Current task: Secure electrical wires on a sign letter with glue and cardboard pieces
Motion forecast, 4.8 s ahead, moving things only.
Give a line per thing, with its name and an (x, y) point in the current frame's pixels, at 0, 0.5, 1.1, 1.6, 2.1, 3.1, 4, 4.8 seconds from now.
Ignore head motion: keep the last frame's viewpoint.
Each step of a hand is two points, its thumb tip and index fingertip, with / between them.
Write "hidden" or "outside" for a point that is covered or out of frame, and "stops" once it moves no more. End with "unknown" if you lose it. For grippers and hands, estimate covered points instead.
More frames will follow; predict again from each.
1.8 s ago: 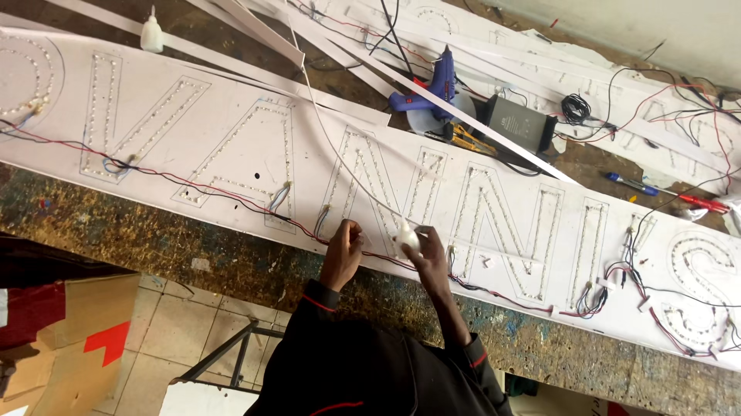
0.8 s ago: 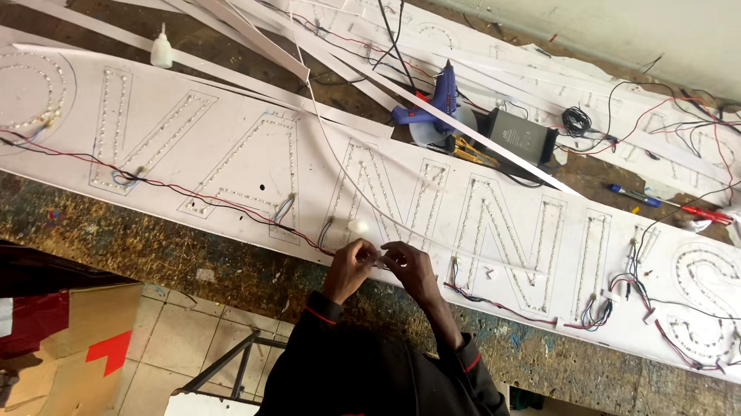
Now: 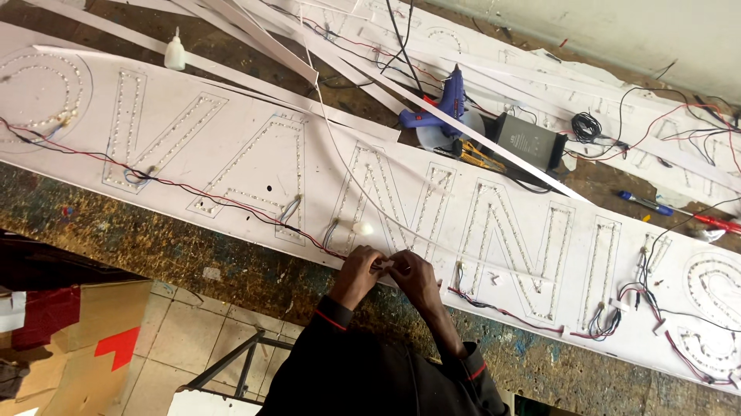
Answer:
left hand: (386, 271)/(385, 261) (388, 273)/(387, 263) (386, 273)/(385, 265) (388, 271)/(387, 266) (385, 271)/(383, 262) (383, 272)/(379, 270) (387, 268)/(382, 267) (386, 252)/(380, 260)
right hand: (387, 270)/(390, 261) (390, 276)/(386, 269) (390, 274)/(386, 274) (391, 273)/(391, 281) (393, 271)/(392, 278) (392, 277)/(388, 280) (393, 274)/(385, 281) (396, 266)/(393, 271)

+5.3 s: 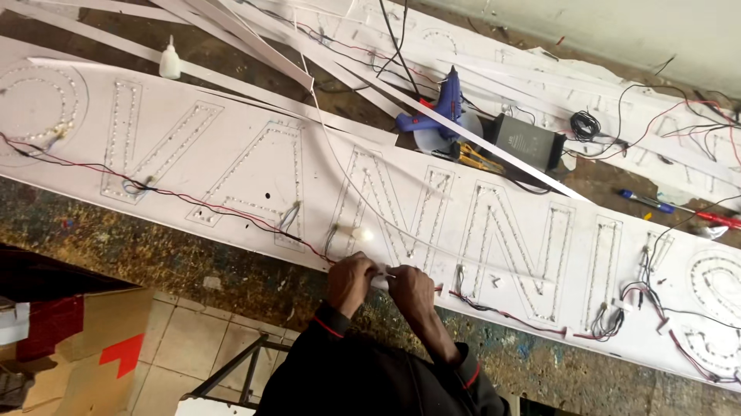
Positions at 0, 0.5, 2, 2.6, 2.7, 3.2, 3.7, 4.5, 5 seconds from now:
long white cardboard strip: (350, 184) (350, 184) (350, 181) (322, 168) (310, 162) (250, 158) (215, 145) (216, 137) (213, 139)
left hand: (377, 268)/(370, 274) (330, 261)/(329, 258) (414, 274)/(417, 270) (421, 239)/(423, 239) (408, 230)/(414, 228) (399, 234)/(403, 227) (361, 221)/(361, 223) (350, 214)/(342, 217) (339, 215)/(350, 209)
right hand: (389, 282)/(383, 276) (377, 277)/(378, 271) (424, 262)/(423, 257) (445, 255)/(450, 241) (443, 253)/(449, 239) (407, 240)/(403, 233) (412, 248)/(412, 237) (350, 217)/(353, 210) (347, 214)/(354, 221)

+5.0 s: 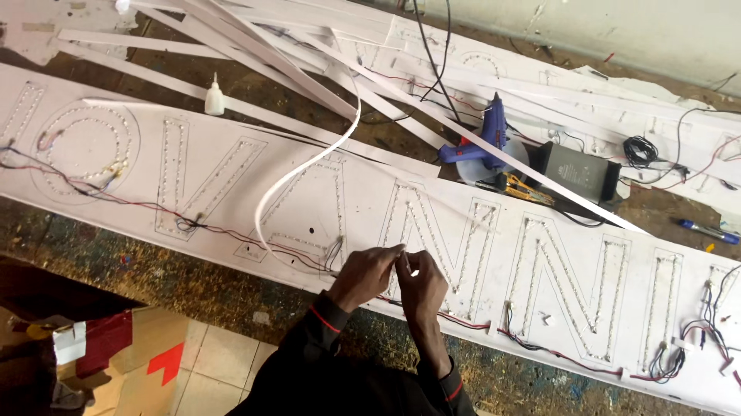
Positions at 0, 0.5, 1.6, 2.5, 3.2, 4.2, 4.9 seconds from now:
long white cardboard strip: (272, 191) (256, 178) (229, 141) stops
small white cardboard piece: hidden (413, 289) (336, 260) (349, 264) (352, 290) (350, 285) (351, 282)
red and black twisted wires: (361, 290) (361, 290) (361, 290) (361, 290) (349, 287) (342, 280) (341, 279)
left hand: (392, 259)/(402, 251) (373, 257)/(385, 259) (336, 257)/(324, 259) (331, 271)/(331, 270) (334, 284)/(342, 277) (325, 274)/(324, 262) (329, 275)/(327, 271)
right hand: (399, 256)/(406, 263) (388, 267)/(390, 267) (337, 263)/(336, 260) (354, 264)/(356, 263) (354, 285)/(359, 278) (347, 287)/(350, 280) (348, 290)/(350, 280)

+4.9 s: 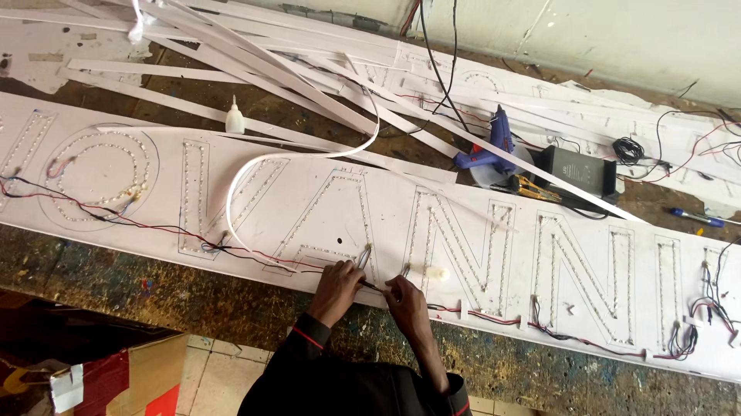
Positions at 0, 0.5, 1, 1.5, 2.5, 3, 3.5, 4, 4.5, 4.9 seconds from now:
small white glue bottle: (435, 273) (435, 273) (435, 273) (435, 273) (435, 273) (435, 273) (435, 273) (435, 273) (435, 273) (417, 286)
red and black twisted wires: (375, 288) (379, 290) (380, 287) (386, 288) (385, 293) (385, 289) (384, 289) (390, 295) stops
left hand: (363, 284)/(361, 280) (374, 287)/(369, 286) (370, 282)/(369, 282) (363, 282)/(374, 283) (368, 284)/(374, 288) (371, 283)/(374, 288) (377, 287)/(375, 288) (396, 294)/(395, 290) (388, 295)/(391, 280) (382, 293)/(381, 273)
right hand: (384, 296)/(386, 287) (387, 294)/(387, 283) (382, 290)/(384, 287) (415, 293)/(409, 287) (390, 293)/(393, 293) (388, 293)/(389, 297) (387, 295)/(392, 291) (396, 299)/(402, 276) (424, 272)/(436, 263) (408, 284)/(420, 280)

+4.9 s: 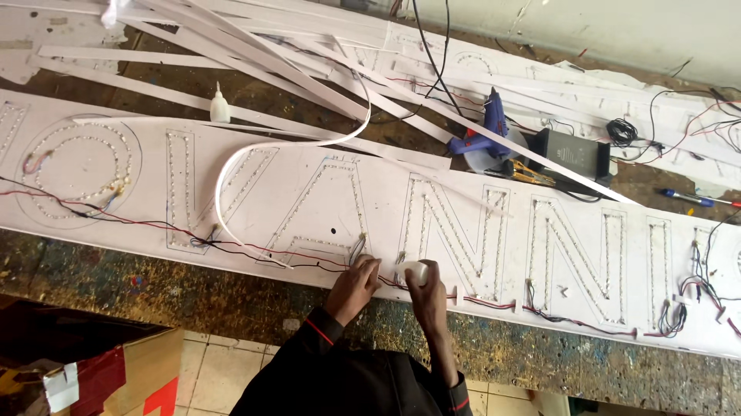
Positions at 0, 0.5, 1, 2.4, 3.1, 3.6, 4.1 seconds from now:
small white glue bottle: (413, 273) (406, 273) (408, 269) (414, 272) (430, 259) stops
left hand: (378, 281)/(377, 261) (384, 287)/(378, 268) (382, 285)/(379, 265) (377, 276)/(370, 256) (389, 292)/(385, 270) (387, 287)/(386, 266) (387, 286)/(389, 261)
right hand: (405, 272)/(416, 267) (398, 273)/(409, 268) (401, 272)/(410, 266) (414, 272)/(417, 265) (441, 286)/(457, 271) (389, 276)/(392, 267) (386, 277)/(391, 270)

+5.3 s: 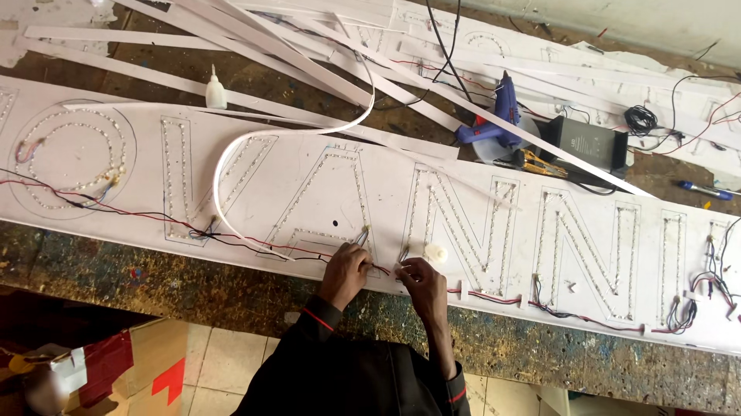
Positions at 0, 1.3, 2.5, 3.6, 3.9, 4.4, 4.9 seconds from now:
left hand: (369, 268)/(365, 267) (367, 268)/(366, 267) (363, 264)/(361, 265) (359, 258)/(362, 257) (361, 250)/(356, 254) (339, 265)/(340, 258) (345, 270)/(336, 273)
right hand: (395, 274)/(401, 266) (388, 281)/(390, 269) (389, 282)/(387, 273) (390, 273)/(387, 266) (392, 267)/(393, 278) (392, 283)/(391, 270) (389, 281)/(389, 272)

